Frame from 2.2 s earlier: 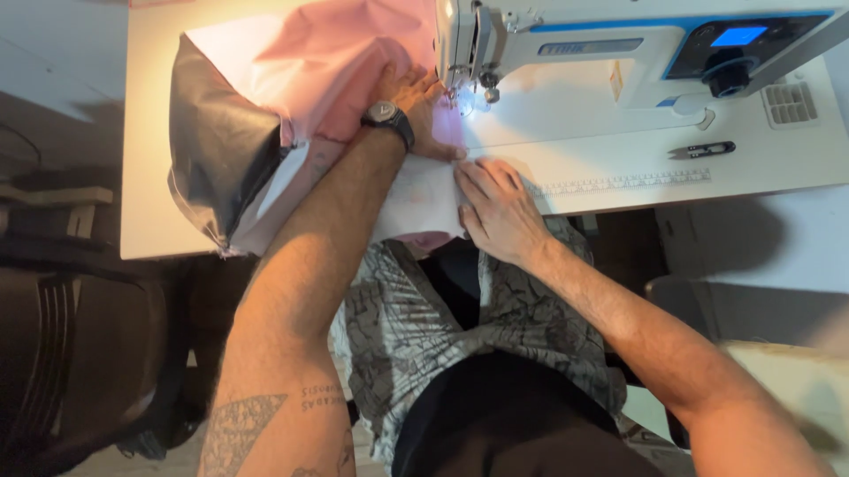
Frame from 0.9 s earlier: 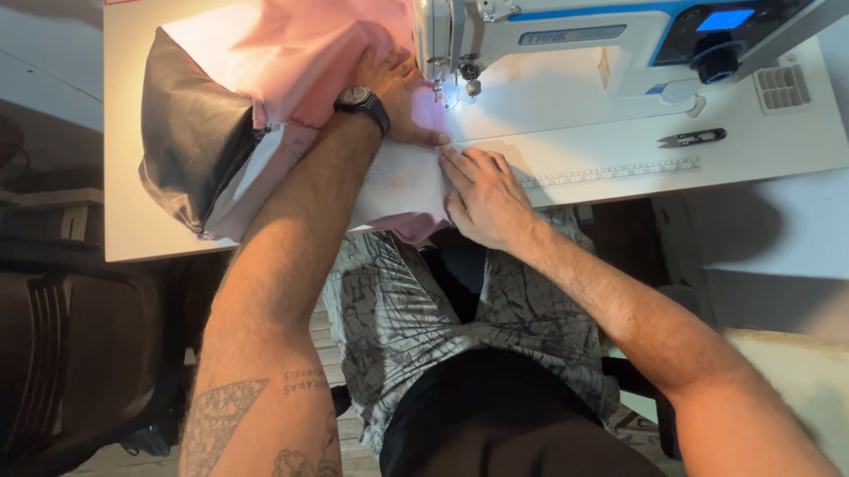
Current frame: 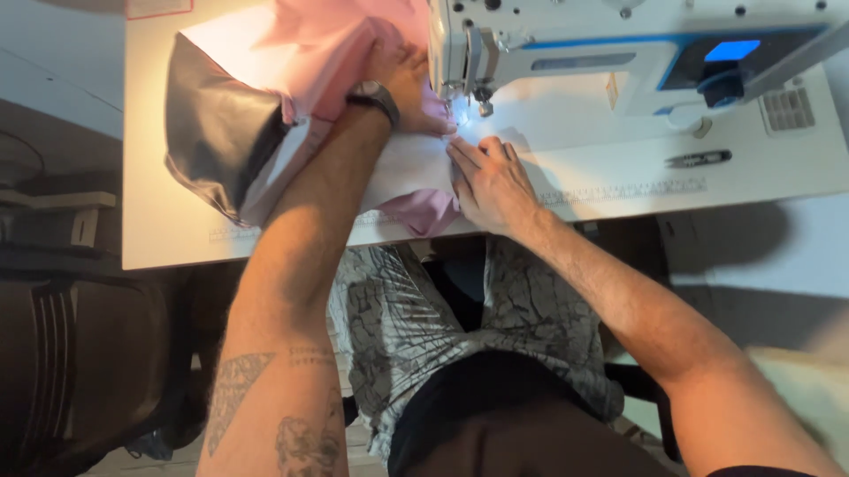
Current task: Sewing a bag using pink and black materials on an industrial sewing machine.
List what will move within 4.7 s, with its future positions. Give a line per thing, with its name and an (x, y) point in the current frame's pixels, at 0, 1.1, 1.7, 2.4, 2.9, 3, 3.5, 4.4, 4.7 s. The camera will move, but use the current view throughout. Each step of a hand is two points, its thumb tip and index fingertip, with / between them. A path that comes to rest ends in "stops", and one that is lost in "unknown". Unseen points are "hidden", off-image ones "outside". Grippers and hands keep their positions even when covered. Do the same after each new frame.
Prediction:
pink and black bag: (305, 103) (315, 131) (310, 117) (315, 123) (306, 110) (312, 102) (320, 116) (311, 111) (307, 107)
left hand: (448, 138)/(436, 70) (448, 145)/(441, 105) (443, 136)/(438, 96) (443, 143)/(438, 108) (442, 136)/(436, 102) (444, 132)/(438, 96) (448, 141)/(444, 106) (446, 127)/(439, 80) (444, 120)/(439, 72)
right hand: (459, 190)/(453, 156) (483, 158)/(461, 140) (471, 165)/(456, 135) (481, 159)/(458, 134) stops

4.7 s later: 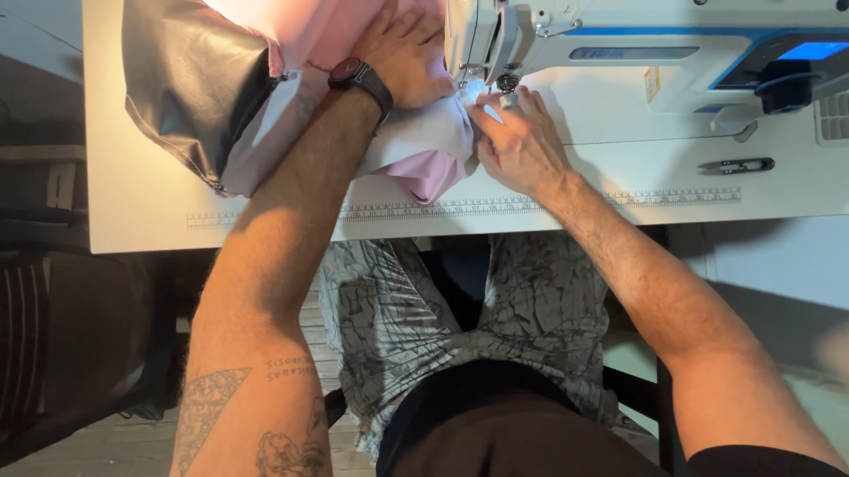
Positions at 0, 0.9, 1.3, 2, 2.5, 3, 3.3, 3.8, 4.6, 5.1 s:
pink and black bag: (292, 66) (305, 61) (338, 36) (351, 12) (363, 18) (317, 92) (318, 102) (339, 97) (353, 126) (345, 123)
left hand: (449, 88)/(446, 29) (277, 227)/(225, 203) (254, 84)/(197, 38) (272, 9)/(345, 28) (291, 88)/(294, 100) (278, 179)/(279, 209) (270, 181)/(290, 215) (278, 182)/(249, 201) (474, 157)/(469, 152) (495, 128)/(471, 127)
right hand: (488, 137)/(470, 105) (480, 139)/(483, 129) (480, 152)/(484, 143) (483, 158)/(486, 161) (495, 156)/(492, 156) (478, 171)/(456, 185) (476, 157)/(455, 166) (497, 160)/(471, 148) (500, 175)/(510, 179) (517, 146)/(522, 153)

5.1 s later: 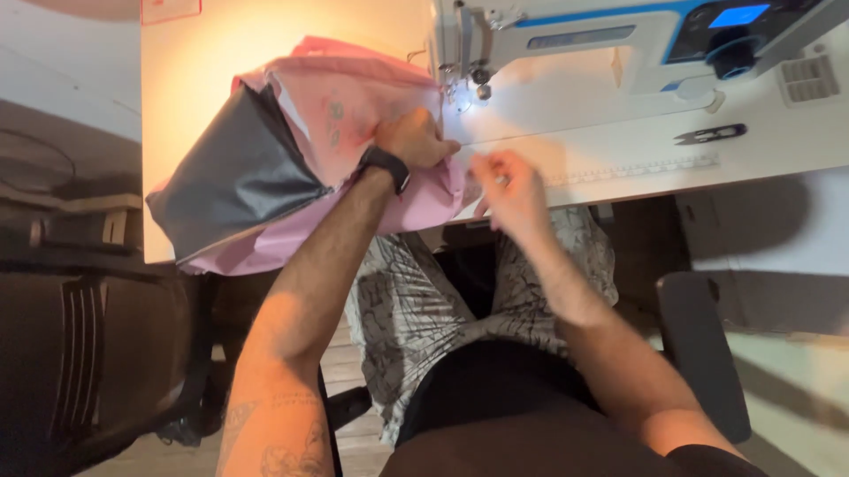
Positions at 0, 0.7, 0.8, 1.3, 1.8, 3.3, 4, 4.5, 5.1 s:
pink and black bag: (316, 156) (294, 163) (305, 157) (306, 164) (318, 159) (330, 140) (321, 128) stops
left hand: (455, 152)/(435, 153) (439, 174)/(435, 168) (440, 176)/(433, 170) (423, 195)/(417, 193) (426, 220)/(420, 223) (450, 119)/(452, 122) (459, 155)/(452, 158) (452, 120)/(452, 111) (484, 108)/(450, 79)
right hand: (469, 167)/(476, 173) (456, 158)/(448, 158) (453, 159)/(445, 158) (443, 153)/(434, 158) (462, 154)/(467, 164) (472, 142)/(478, 151) (472, 126)/(472, 137) (468, 128)/(476, 138) (474, 137)/(484, 147)

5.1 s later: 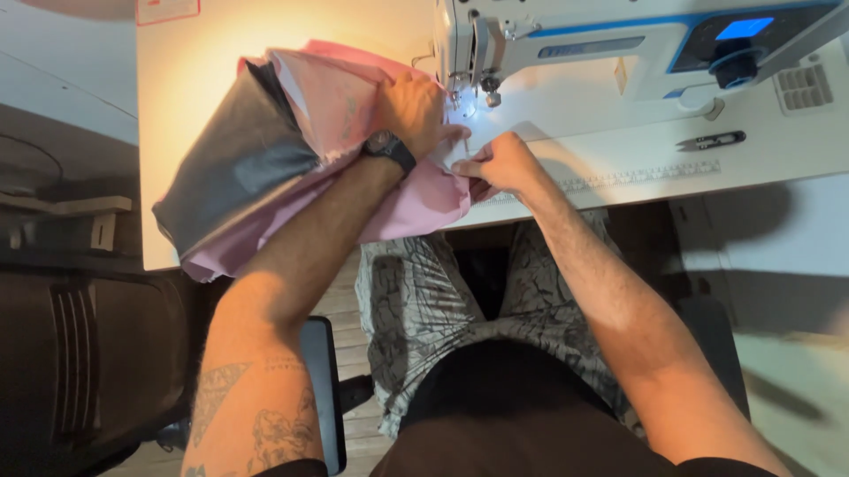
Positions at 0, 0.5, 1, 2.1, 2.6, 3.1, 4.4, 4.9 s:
pink and black bag: (308, 156) (300, 148) (311, 153) (309, 179) (378, 193) (313, 258) (295, 232) (297, 218)
left hand: (465, 137)/(432, 109) (457, 143)/(434, 113) (453, 145)/(446, 97) (191, 256)/(142, 236) unknown
right hand: (455, 166)/(465, 174) (455, 174)/(459, 164) (456, 190)/(454, 168) (457, 261)/(453, 230) (494, 232)/(467, 226) (446, 295)/(422, 308) (446, 216)/(444, 205) (442, 220)/(444, 203)

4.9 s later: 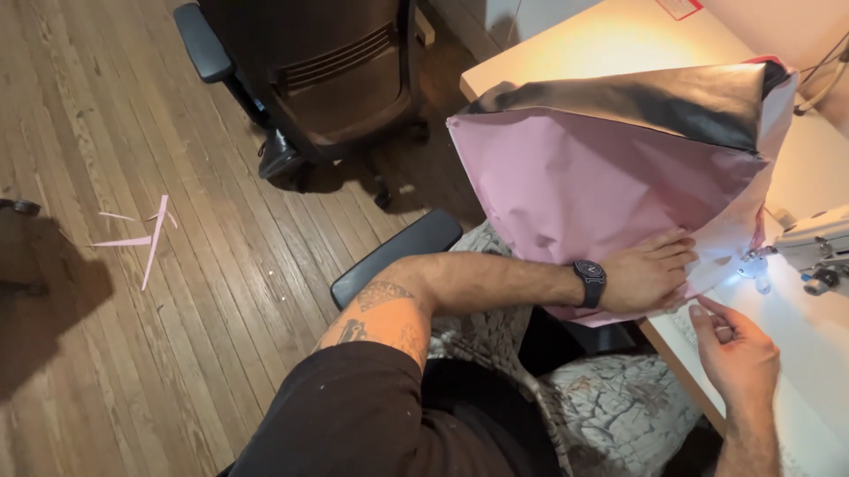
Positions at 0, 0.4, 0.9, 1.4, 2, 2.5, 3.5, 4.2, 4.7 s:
pink and black bag: (621, 179) (617, 183) (620, 186) (617, 180) (625, 180) (627, 173) (660, 168) (672, 169) (669, 184)
left hand: (680, 302)/(675, 282) (679, 305)/(669, 289) (679, 306)/(665, 289) (676, 304)/(663, 286) (681, 310)/(671, 297) (708, 306)/(708, 286) (726, 312)/(704, 304) (744, 289)/(750, 277) (740, 280)/(737, 290)
right hand: (695, 315)/(705, 308) (699, 316)/(709, 308) (698, 320)/(708, 307) (695, 316)/(707, 304) (704, 328)/(713, 317) (740, 337)/(749, 318) (767, 338)/(778, 318) (728, 337)/(754, 314) (734, 339)/(761, 320)

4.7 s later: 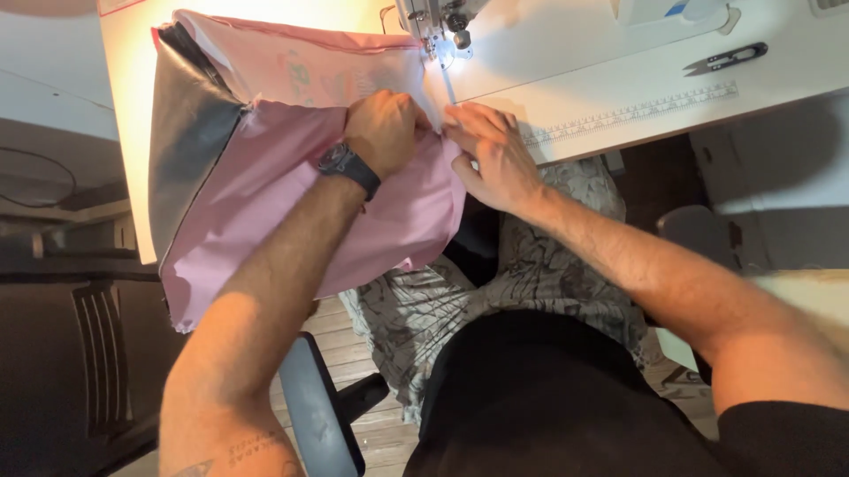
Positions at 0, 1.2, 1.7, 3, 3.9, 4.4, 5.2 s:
pink and black bag: (292, 166) (286, 155) (291, 146) (281, 157) (280, 155) (283, 154) (266, 149)
left hand: (413, 126)/(425, 129) (423, 125)/(443, 72) (427, 121)/(448, 78) (450, 108)/(424, 44) (455, 122)/(422, 42) (451, 123)/(419, 44) (446, 110)/(407, 33)
right hand: (460, 161)/(449, 132) (451, 164)/(458, 159) (444, 158)/(454, 132) (428, 190)/(451, 129) (431, 198)/(451, 136) (430, 201)/(442, 136) (431, 208)/(440, 132)

